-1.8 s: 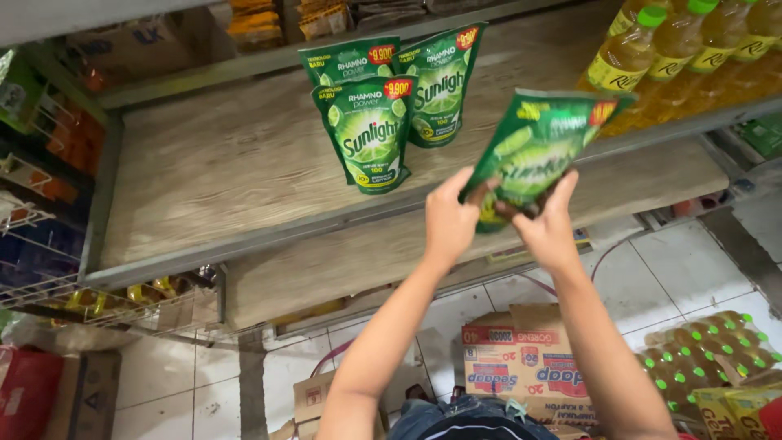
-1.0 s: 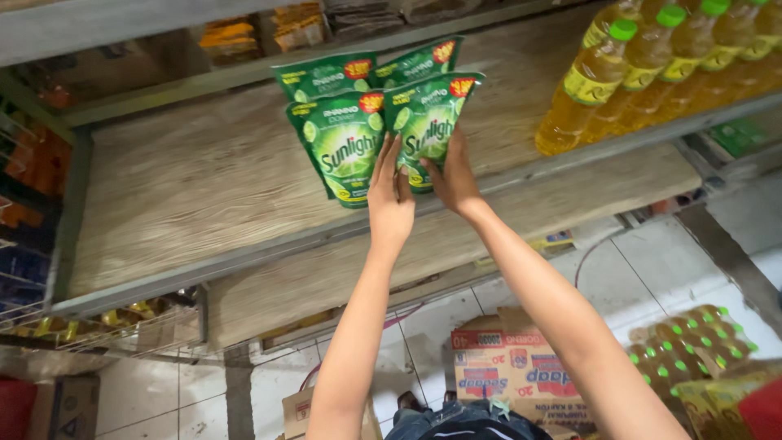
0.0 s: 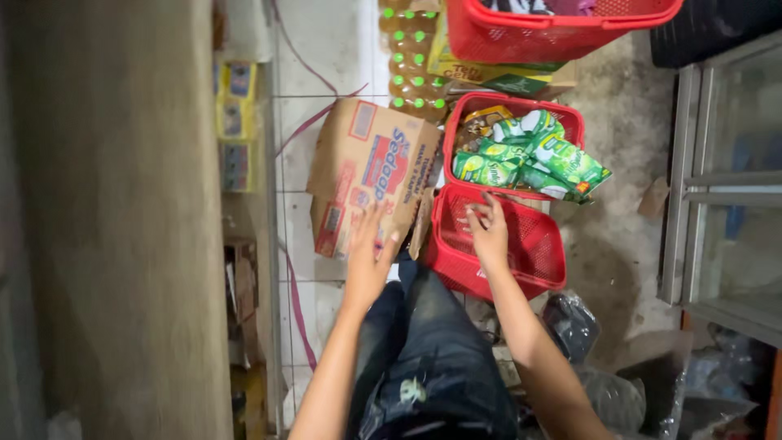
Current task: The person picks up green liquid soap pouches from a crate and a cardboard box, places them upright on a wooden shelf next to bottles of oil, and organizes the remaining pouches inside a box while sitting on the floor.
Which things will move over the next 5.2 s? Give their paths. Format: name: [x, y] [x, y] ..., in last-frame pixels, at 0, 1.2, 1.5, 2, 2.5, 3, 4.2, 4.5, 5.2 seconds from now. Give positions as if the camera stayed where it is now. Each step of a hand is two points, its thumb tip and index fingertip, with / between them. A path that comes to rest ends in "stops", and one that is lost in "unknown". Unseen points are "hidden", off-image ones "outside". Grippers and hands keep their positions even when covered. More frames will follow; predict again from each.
green Sunlight soap pouch: [486, 171] [483, 182] [412, 203] [233, 435] outside outside outside outside outside
left hand: [395, 236]/[382, 203] [434, 207]/[436, 169] [413, 225]/[401, 198] [249, 424]/[237, 410] outside outside outside outside outside
right hand: [469, 213]/[482, 193] [483, 204]/[479, 184] [420, 221]/[410, 210] [269, 394]/[233, 347] outside outside outside outside outside

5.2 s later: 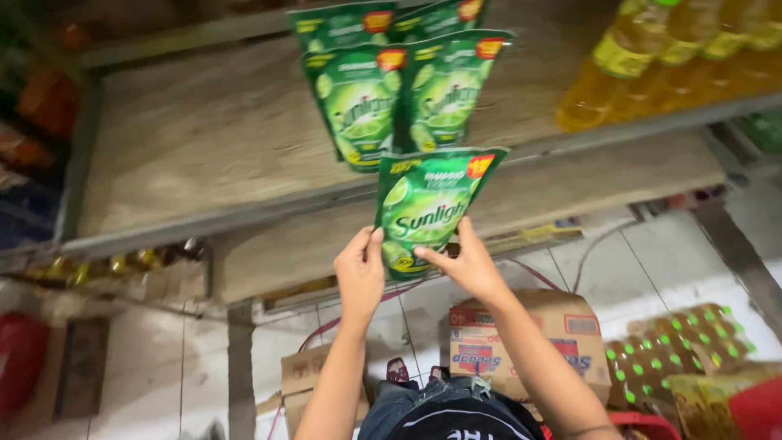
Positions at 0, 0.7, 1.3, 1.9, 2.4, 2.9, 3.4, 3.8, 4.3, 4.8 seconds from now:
green Sunlight soap pouch: [430, 210] [540, 69] [539, 60] [519, 47] stops
green Sunlight soap pouch: hidden hidden hidden hidden outside outside outside outside [690, 362] [611, 228]
left hand: [378, 232]/[382, 230] [510, 101]/[501, 46] [489, 111]/[493, 68] [529, 154]/[536, 103] [663, 366]/[708, 342] outside outside outside [687, 365]/[685, 339] [605, 241]/[571, 223]
right hand: [419, 252]/[441, 221] [528, 103]/[556, 76] [529, 82]/[563, 55] [561, 107]/[622, 76] [674, 412]/[713, 431] outside outside outside [755, 394]/[754, 388] [568, 272]/[585, 251]

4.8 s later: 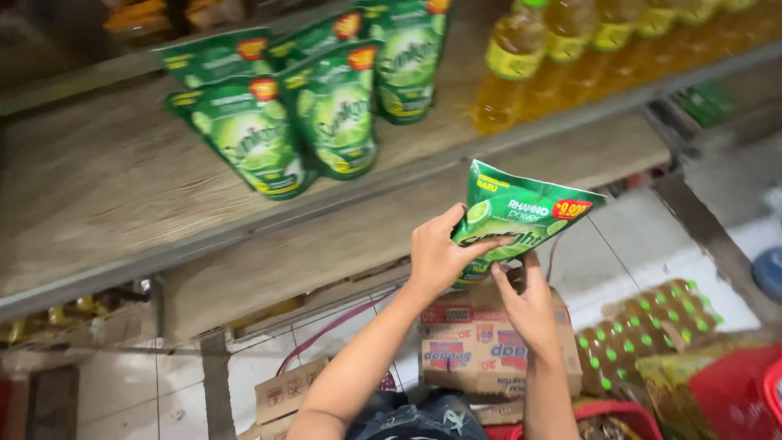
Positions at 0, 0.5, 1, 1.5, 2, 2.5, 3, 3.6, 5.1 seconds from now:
green Sunlight soap pouch: [516, 222] [455, 85] [411, 100] [363, 91] stops
green Sunlight soap pouch: hidden hidden hidden outside outside outside [675, 414] [663, 384] [161, 290]
green Sunlight soap pouch: hidden hidden hidden hidden outside outside outside outside [282, 281]
left hand: [505, 240]/[473, 225] [423, 103]/[390, 82] [417, 165]/[382, 117] [571, 315]/[581, 263] [590, 433]/[636, 419] outside/[630, 425] [591, 383]/[608, 382] [602, 369]/[596, 369] [139, 288]/[146, 267]
right hand: [494, 269]/[509, 243] [426, 136]/[466, 84] [419, 144]/[447, 114] [575, 311]/[603, 308] outside outside outside outside [299, 269]/[291, 255]

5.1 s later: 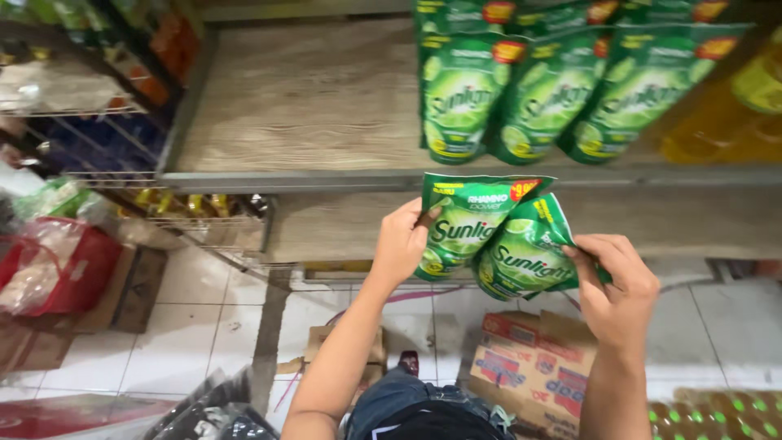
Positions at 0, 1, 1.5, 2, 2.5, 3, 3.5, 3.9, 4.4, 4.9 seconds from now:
green Sunlight soap pouch: [470, 222] [326, 100] [341, 75] [341, 85] [322, 32] stops
green Sunlight soap pouch: [528, 251] [426, 232] [425, 237] [425, 236] [419, 236] [319, 247] [222, 315] [169, 375] [177, 377] [177, 369]
left hand: [430, 212]/[438, 198] [353, 152]/[281, 101] [359, 137]/[310, 84] [351, 143]/[299, 93] [348, 191]/[339, 164] [316, 295]/[298, 250] [206, 360]/[192, 345] [155, 431]/[141, 421] outside [48, 434]/[60, 429]
right hand: [574, 250]/[579, 237] [452, 223]/[451, 210] [451, 225]/[452, 213] [451, 231]/[452, 219] [449, 226]/[440, 215] [327, 230]/[320, 219] [206, 290]/[196, 244] [185, 398]/[161, 371] [191, 392]/[178, 372] [199, 374]/[182, 347]

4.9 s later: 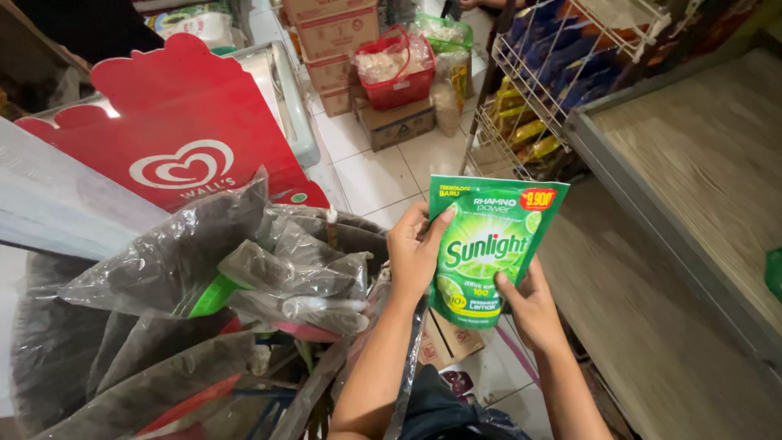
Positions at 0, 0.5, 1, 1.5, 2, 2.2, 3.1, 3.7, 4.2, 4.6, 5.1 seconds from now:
green Sunlight soap pouch: [486, 248] [512, 244] [593, 241] outside outside outside outside outside outside stops
left hand: [451, 213]/[449, 214] [491, 204]/[494, 201] [601, 250]/[599, 239] outside outside outside outside outside outside outside outside
right hand: [500, 272]/[506, 242] [547, 254]/[544, 231] [698, 277]/[696, 264] outside outside outside outside outside outside outside outside

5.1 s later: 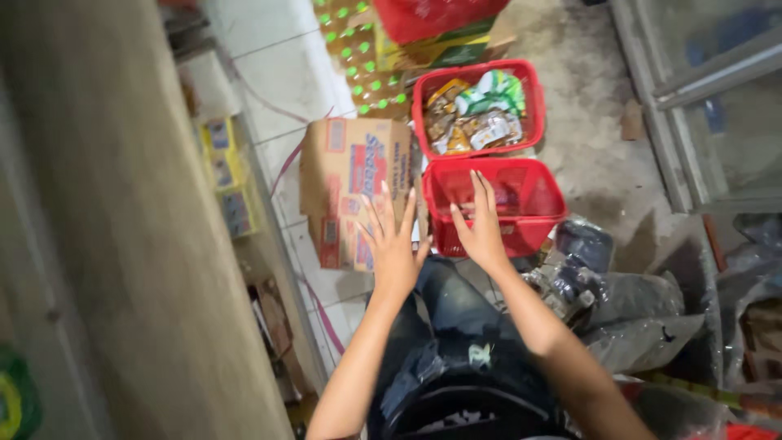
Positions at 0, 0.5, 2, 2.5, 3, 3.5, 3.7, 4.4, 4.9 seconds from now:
green Sunlight soap pouch: [486, 98] [486, 98] [395, 141] [392, 169] [381, 210] [325, 302] [334, 386] outside outside
green Sunlight soap pouch: [508, 93] [508, 93] [508, 93] [480, 123] [434, 182] [335, 235] [323, 313] outside outside
left hand: [432, 242]/[413, 194] [454, 121]/[451, 77] [415, 77]/[407, 74] [404, 110]/[396, 104] [388, 175]/[383, 165] [336, 379]/[321, 357] outside outside outside
right hand: [454, 208]/[475, 172] [483, 109]/[502, 85] [471, 56]/[474, 67] [481, 92]/[479, 89] [464, 167]/[453, 155] [415, 304]/[399, 305] [429, 419]/[415, 428] outside outside

